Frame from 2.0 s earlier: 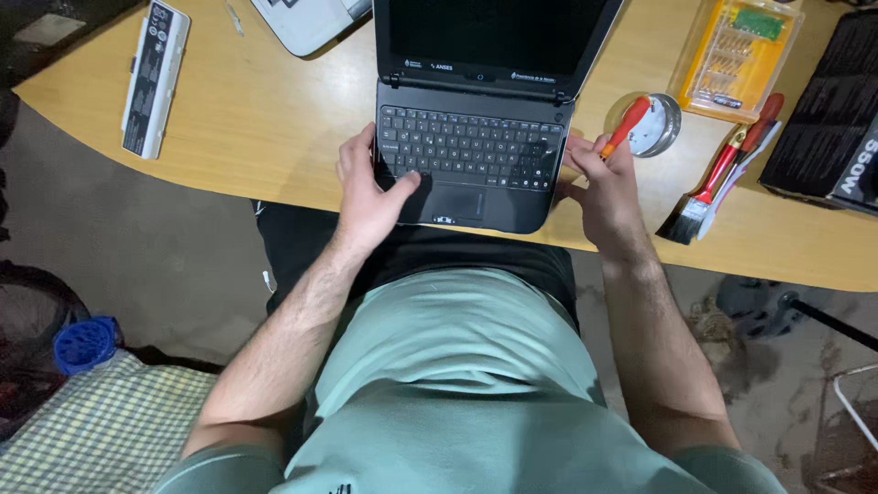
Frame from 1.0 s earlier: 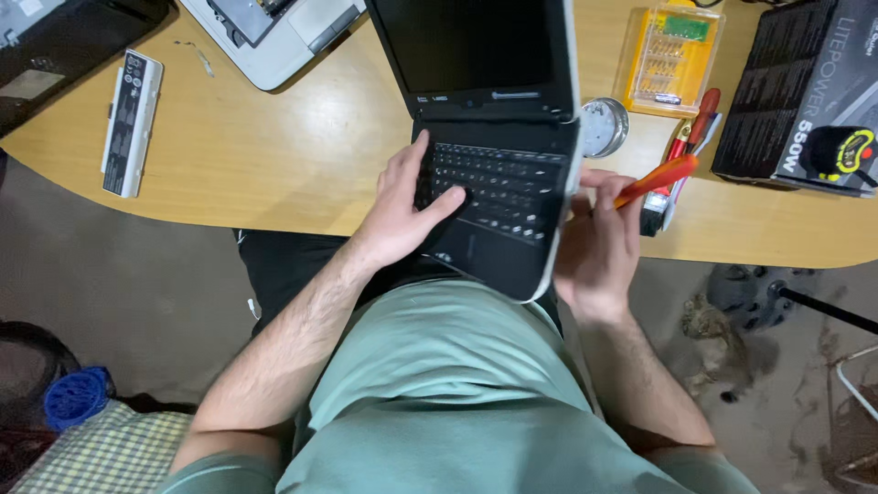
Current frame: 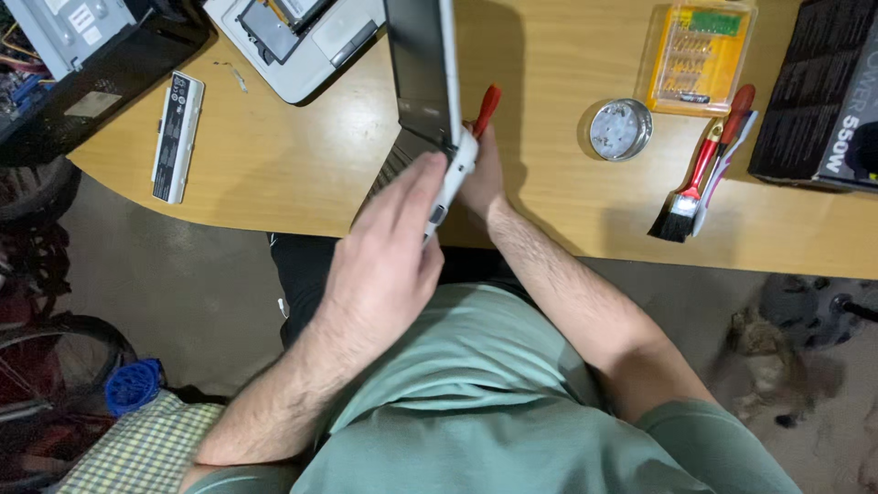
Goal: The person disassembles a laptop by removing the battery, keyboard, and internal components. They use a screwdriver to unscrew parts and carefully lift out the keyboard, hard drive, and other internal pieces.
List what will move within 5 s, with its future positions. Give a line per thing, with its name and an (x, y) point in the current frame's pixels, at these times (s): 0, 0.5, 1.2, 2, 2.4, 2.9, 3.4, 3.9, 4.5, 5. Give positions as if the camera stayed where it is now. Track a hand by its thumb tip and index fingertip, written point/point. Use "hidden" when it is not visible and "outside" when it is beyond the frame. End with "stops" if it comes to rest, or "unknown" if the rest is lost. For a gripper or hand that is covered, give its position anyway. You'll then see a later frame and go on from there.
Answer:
small black and white laptop: (428, 123) (479, 121) (441, 160) (434, 161) (437, 161) (442, 158) (442, 159) (443, 160) stops
orange-red screwdriver: (486, 113) (519, 125) (582, 149) (555, 140) (525, 166) (449, 223) (447, 229) (447, 241) (534, 212) (542, 214)
black laptop keyboard: (388, 176) (427, 173) hidden hidden hidden hidden hidden hidden hidden hidden
left hand: (418, 245)/(438, 158) (437, 269)/(477, 209) (377, 236)/(336, 158) (386, 195)/(371, 152) (393, 200)/(380, 157) (396, 202)/(383, 162) stops
right hand: (446, 143)/(458, 133) (496, 128)/(509, 101) (509, 150)/(542, 131) (504, 160)/(523, 145) (500, 177)/(496, 184) (417, 211)/(423, 208) (418, 219)/(419, 219) (420, 214)/(421, 219) (505, 199)/(512, 192) (512, 200)/(514, 196)

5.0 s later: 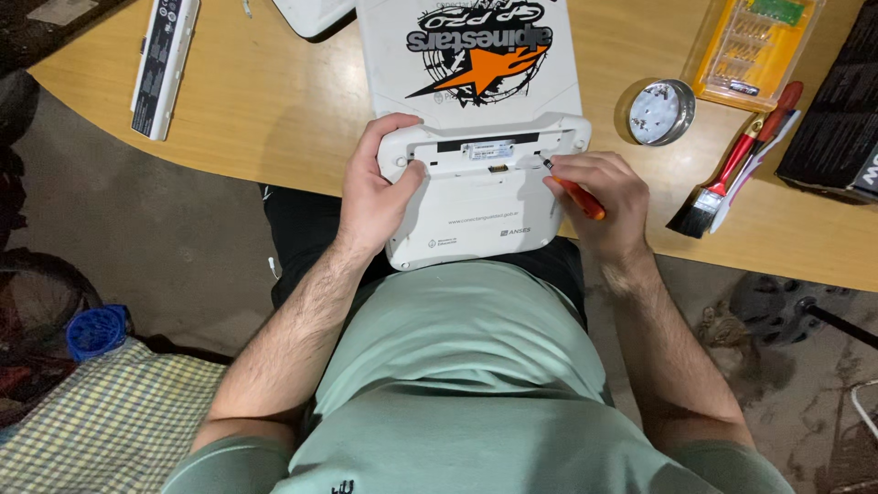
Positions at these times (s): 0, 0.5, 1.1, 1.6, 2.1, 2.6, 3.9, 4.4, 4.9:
small black and white laptop: (477, 130) (476, 131) (477, 126) (489, 101) (565, 128) (562, 117) (488, 79) stops
orange-red screwdriver: (576, 195) (581, 194) (647, 199) (578, 187) (643, 203) (710, 211) (621, 128) (593, 154) (594, 147)
black laptop keyboard: hidden hidden hidden hidden (548, 208) (525, 190) (481, 140) (482, 156) (479, 167)
left hand: (417, 167)/(414, 120) (415, 168)/(417, 119) (419, 169)/(419, 115) (501, 216)/(520, 130) (569, 235)/(570, 152) (457, 170)/(438, 141) (397, 143)/(388, 129) (390, 150)/(393, 134) (396, 159)/(394, 154)
right hand: (544, 176)/(548, 172) (542, 175)/(547, 172) (644, 166)/(607, 152) (559, 164)/(544, 173) (615, 192)/(605, 191) (628, 195)/(676, 206) (608, 133)/(599, 138) (589, 165)/(602, 140) (554, 177)/(553, 169)

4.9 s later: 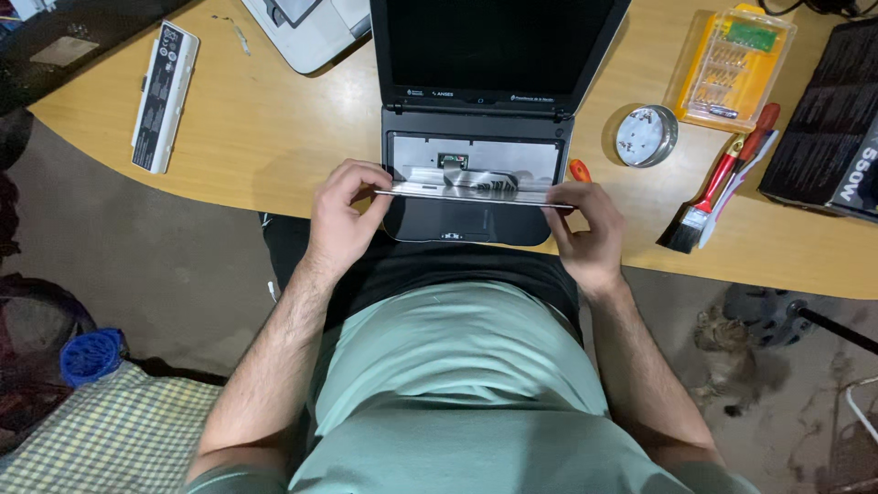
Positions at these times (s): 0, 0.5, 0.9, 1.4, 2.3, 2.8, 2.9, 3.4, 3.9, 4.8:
orange-red screwdriver: (580, 173) (580, 173) (580, 173) (600, 163) (485, 157) (470, 161) (466, 159) (481, 159) (464, 135) (460, 140)
left hand: (392, 190)/(391, 186) (407, 230)/(397, 207) (390, 212)/(388, 198) (430, 195)/(428, 177) (436, 188)/(443, 171) (442, 178)/(447, 170) stops
right hand: (546, 204)/(545, 197) (537, 226)/(543, 215) (539, 220)/(543, 210) (586, 168)/(609, 152) (484, 164)/(485, 163) (480, 171)/(487, 170) (475, 169)/(482, 167) (492, 170)/(496, 172) (463, 151)/(460, 153) (487, 147)/(464, 136)

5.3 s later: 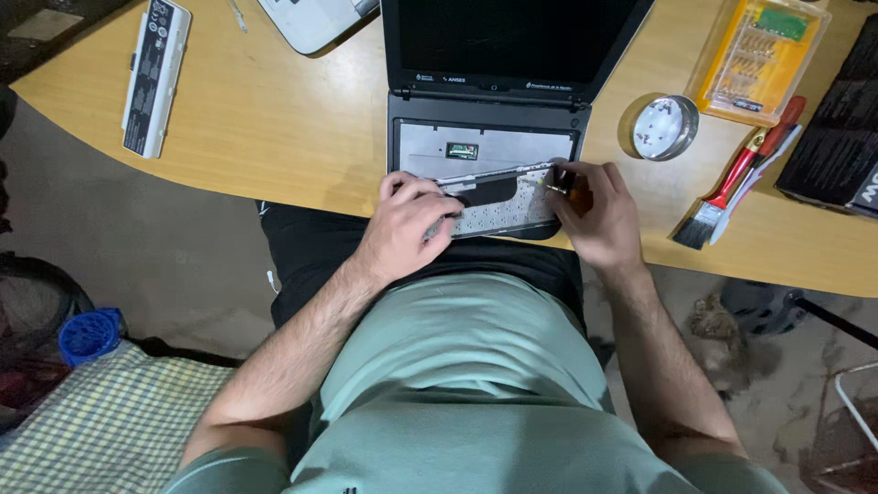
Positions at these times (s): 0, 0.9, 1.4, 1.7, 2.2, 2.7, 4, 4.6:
orange-red screwdriver: (576, 195) (573, 214) (570, 218) (565, 201) (534, 213) (589, 202) (593, 166) (609, 166)
black laptop keyboard: (491, 200) (467, 227) (487, 221) (471, 189) (239, 156) (222, 114) stops
left hand: (448, 216)/(459, 210) (391, 239)/(381, 238) (415, 305)/(421, 298) (402, 242)/(400, 216) (221, 223)/(225, 210) (319, 164)/(297, 155) (434, 178)/(402, 115) (435, 184)/(413, 117)
right hand: (546, 194)/(567, 165) (530, 217)/(553, 194) (548, 197)/(558, 215) (527, 186)/(545, 184) (493, 209)/(493, 206) (568, 185)/(584, 162) (591, 167)/(598, 165) (593, 160)/(592, 155)

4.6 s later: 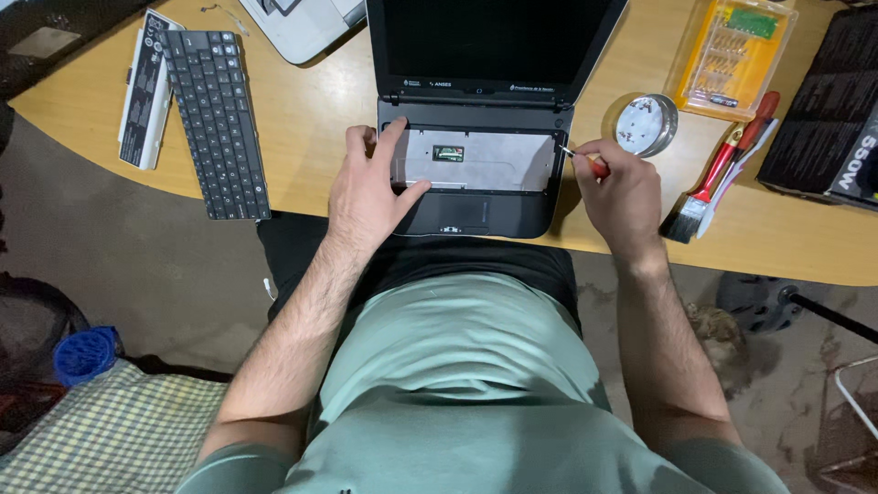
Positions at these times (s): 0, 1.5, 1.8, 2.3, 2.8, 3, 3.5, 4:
orange-red screwdriver: (593, 165) (542, 184) (423, 194) (355, 181) (328, 178) (325, 172) (442, 222) (559, 206)
black laptop keyboard: (218, 125) (218, 125) (218, 125) (209, 121) (228, 151) (251, 151) (246, 136) (223, 87)
silver metal cover plate: (475, 161) (434, 184) (376, 170) (316, 173) (308, 161) (292, 144) hidden hidden
left hand: (425, 186)/(401, 122) (373, 235)/(358, 220) (354, 252)/(332, 244) (265, 193)/(163, 154) (260, 230)/(187, 184) (277, 225)/(215, 181) (278, 204)/(223, 166) (256, 159)/(205, 121)
right hand: (577, 159)/(576, 154) (511, 187)/(509, 182) (395, 207)/(398, 194) (330, 211)/(335, 182) (310, 203)/(308, 178) (308, 190)/(305, 171) (444, 227)/(430, 226) (542, 201)/(552, 190)

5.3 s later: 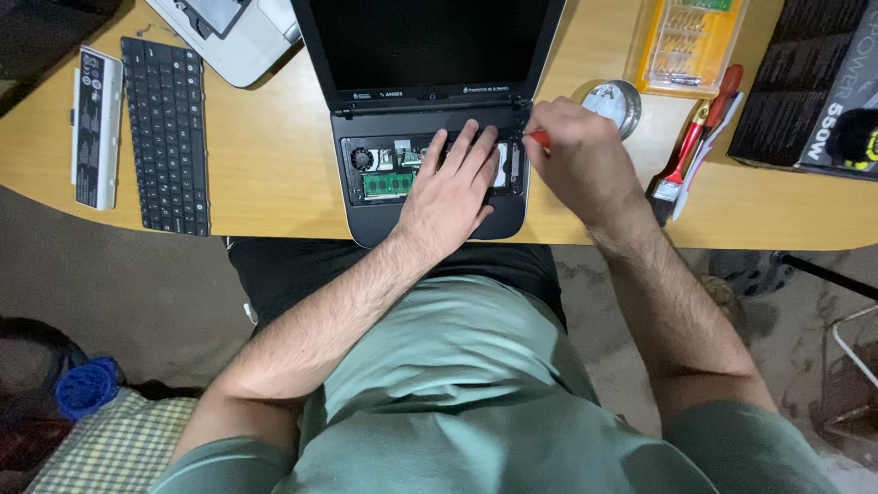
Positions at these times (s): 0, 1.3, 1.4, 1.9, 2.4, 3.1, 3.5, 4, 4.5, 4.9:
orange-red screwdriver: (538, 139) (521, 124) (526, 120) (529, 128) (526, 127) (522, 127) (521, 131) (526, 130) (527, 132) (542, 134)
left hand: (489, 207)/(496, 150) (486, 209)/(492, 147) (484, 212)/(492, 147) (474, 215)/(486, 149) stops
right hand: (530, 132)/(535, 137) (508, 125)/(523, 103) (525, 127)/(520, 102) (540, 137)/(513, 112) (515, 130)/(528, 109) (514, 133)/(517, 114) (535, 132)/(505, 109) (509, 127)/(527, 99) (532, 131)/(511, 110) (539, 142)/(533, 99)

